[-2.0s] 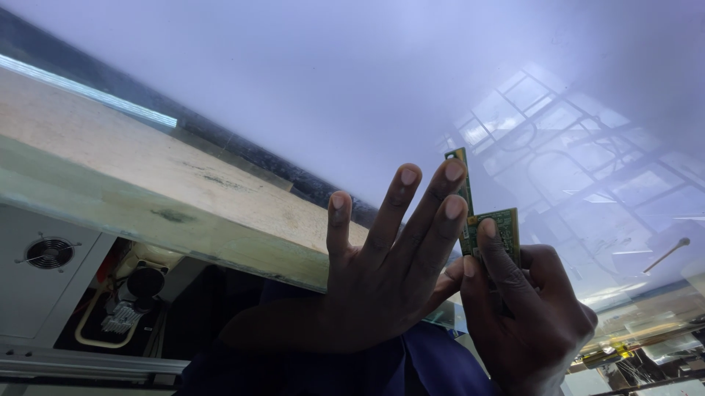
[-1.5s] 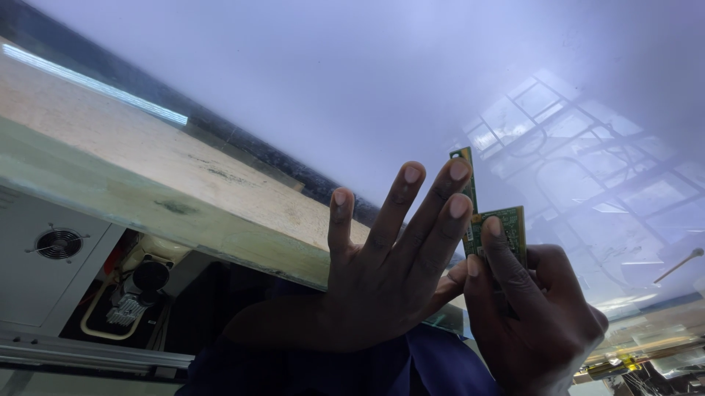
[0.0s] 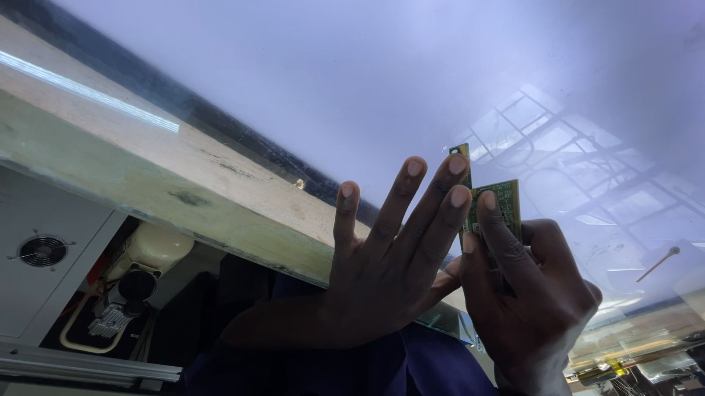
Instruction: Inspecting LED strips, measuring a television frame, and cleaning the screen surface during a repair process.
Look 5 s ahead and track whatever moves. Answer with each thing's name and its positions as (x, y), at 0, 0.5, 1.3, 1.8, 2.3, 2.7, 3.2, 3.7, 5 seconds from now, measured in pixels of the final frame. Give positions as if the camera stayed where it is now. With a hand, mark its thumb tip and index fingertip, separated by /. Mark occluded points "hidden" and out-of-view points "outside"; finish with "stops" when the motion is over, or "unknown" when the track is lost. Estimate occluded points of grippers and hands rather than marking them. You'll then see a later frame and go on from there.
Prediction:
long narrow green circuit strip: (466, 187) (464, 199) (460, 215) (454, 206) (463, 221) stops
small green circuit board: (498, 222) (520, 230) (536, 314) (521, 313) (509, 309) (511, 308) (513, 305) (513, 305) (512, 312)
left hand: (490, 246)/(460, 190) (483, 255)/(461, 192) (489, 299)/(465, 257) (500, 292)/(485, 240) (511, 299)/(486, 244) (516, 298)/(489, 244) (516, 297)/(490, 245) (509, 293)/(493, 244) (501, 293)/(490, 245)
right hand: (477, 227)/(493, 199) (500, 226)/(523, 197) (519, 327)/(565, 289) (507, 313)/(524, 305) (501, 312)/(508, 305) (502, 309)/(506, 301) (505, 307)/(508, 296) (505, 313)/(509, 297) (504, 317)/(507, 304)

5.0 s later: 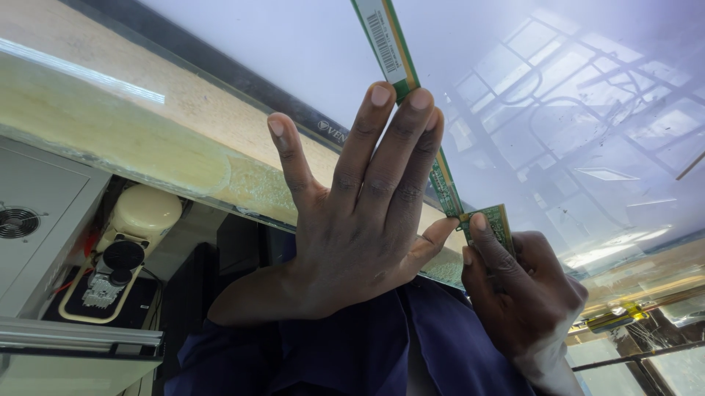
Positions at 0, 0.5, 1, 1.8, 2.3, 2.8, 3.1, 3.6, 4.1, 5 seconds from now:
long narrow green circuit strip: (405, 88) (404, 86) (403, 88) outside (330, 34) outside outside outside outside outside
small green circuit board: (490, 236) (489, 233) (487, 228) (675, 241) (693, 246) stops
cotton swab: (692, 165) (692, 165) (692, 165) (692, 165) (695, 147) outside (513, 253) (632, 285) (615, 332) (541, 372)
left hand: (466, 201)/(435, 112) (466, 202)/(435, 109) (469, 202)/(433, 113) (454, 228)/(504, 215) (404, 208)/(431, 208) outside outside outside outside outside
right hand: (476, 242)/(478, 221) (475, 237)/(478, 217) (472, 233)/(475, 208) outside (684, 196)/(702, 206) outside (527, 289)/(531, 289) (631, 321)/(638, 321) (631, 375)/(613, 368) outside

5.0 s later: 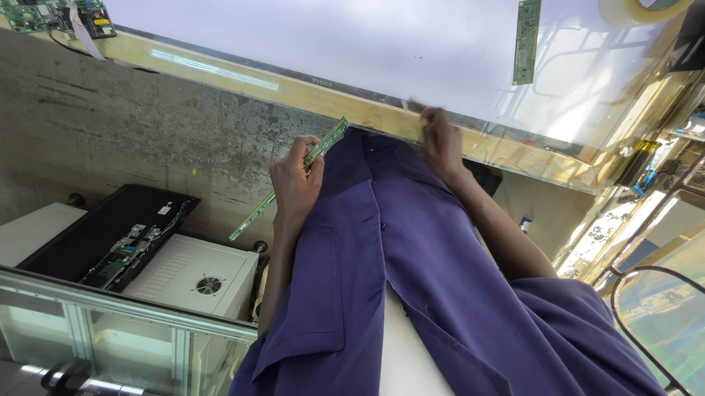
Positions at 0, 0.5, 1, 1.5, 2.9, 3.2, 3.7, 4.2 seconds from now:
long narrow green circuit strip: (290, 179) (289, 181) (285, 185) (278, 190) (220, 168) (181, 96) outside (279, 47)
cotton swab: (412, 107) (389, 142) (436, 62) (375, 32) hidden hidden (435, 143) hidden
left hand: (315, 151)/(317, 145) (314, 152)/(318, 145) (307, 154)/(310, 149) (301, 155)/(303, 148) (226, 112)/(226, 99) (187, 40)/(175, 32) outside outside/(340, 7)
right hand: (422, 120)/(422, 117) (403, 137)/(403, 139) (439, 68)/(438, 59) (399, 41)/(391, 33) (388, 147)/(388, 141) (443, 188)/(449, 173) (437, 152)/(429, 157) (457, 112)/(456, 110)

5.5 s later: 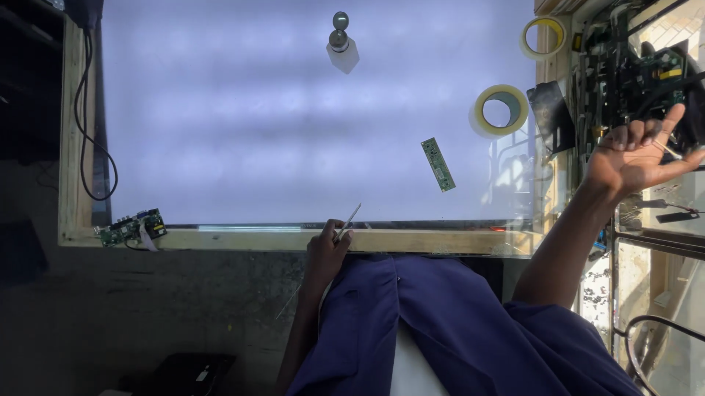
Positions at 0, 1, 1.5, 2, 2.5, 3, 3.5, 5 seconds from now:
cotton swab: (666, 148) (467, 161) (504, 158) (568, 196) (569, 189) (492, 263) hidden hidden
left hand: (351, 231)/(345, 231) (364, 222)/(359, 228) (361, 225)/(358, 236) (370, 231)/(363, 241) (363, 233)/(356, 243) (370, 231)/(362, 238) (361, 232)/(353, 236) unknown
right hand: (703, 159)/(680, 106) (459, 170)/(445, 155) (492, 171)/(486, 164) (559, 205)/(557, 196) (563, 194)/(566, 188) (508, 269)/(512, 274) (505, 239)/(509, 227) outside

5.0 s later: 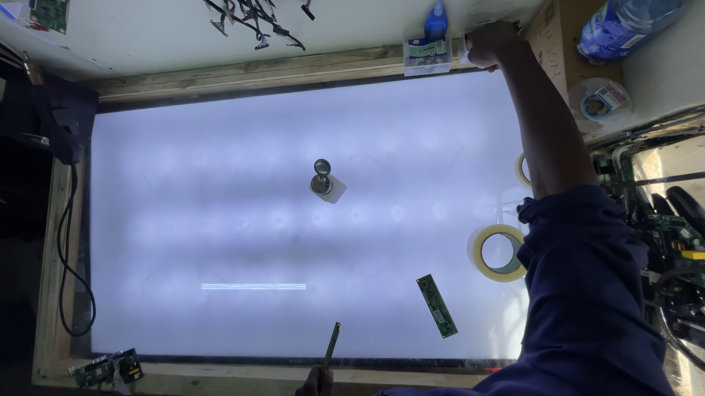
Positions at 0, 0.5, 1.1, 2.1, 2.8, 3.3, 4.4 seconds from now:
long narrow green circuit strip: hidden hidden (321, 377) outside outside (259, 386) (278, 393)
cotton swab: hidden hidden (479, 30) (316, 207) (322, 217) outside hidden
right hand: (478, 53)/(469, 61) (486, 52)/(480, 65) (467, 29)/(462, 28) (323, 211)/(319, 213) (324, 218)/(321, 219) outside outside

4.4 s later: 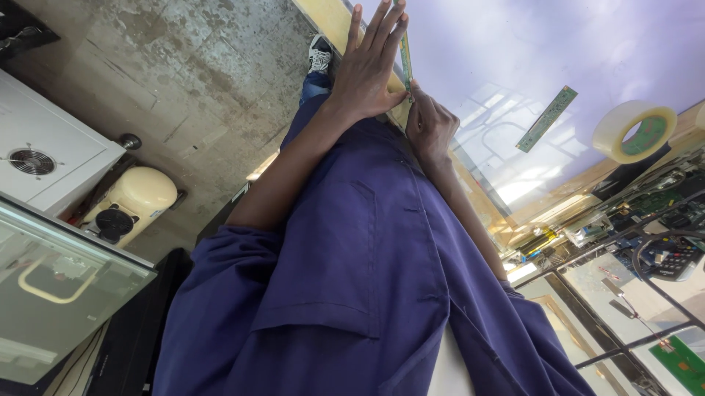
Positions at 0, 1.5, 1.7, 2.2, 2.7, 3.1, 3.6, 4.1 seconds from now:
long narrow green circuit strip: (403, 27) outside outside outside stops
cotton swab: hidden hidden hidden (491, 175) (477, 199) (471, 196) (476, 197) (489, 208)
thin green board with flex tabs: hidden hidden hidden (423, 313) (423, 313) (422, 312) (444, 333) (447, 336)
left hand: (420, 85)/(407, 15) (418, 86)/(408, 16) (421, 89)/(413, 20) (472, 172)/(479, 161) (493, 187)/(484, 189) (491, 185)/(478, 185) (498, 186)/(483, 188) (514, 199)/(495, 204)
right hand: (421, 98)/(410, 84) (422, 102)/(410, 80) (420, 96)/(413, 79) (512, 196)/(509, 191) (466, 253)/(468, 247) (414, 306)/(405, 295) (442, 321)/(440, 312) (423, 310)/(424, 310)

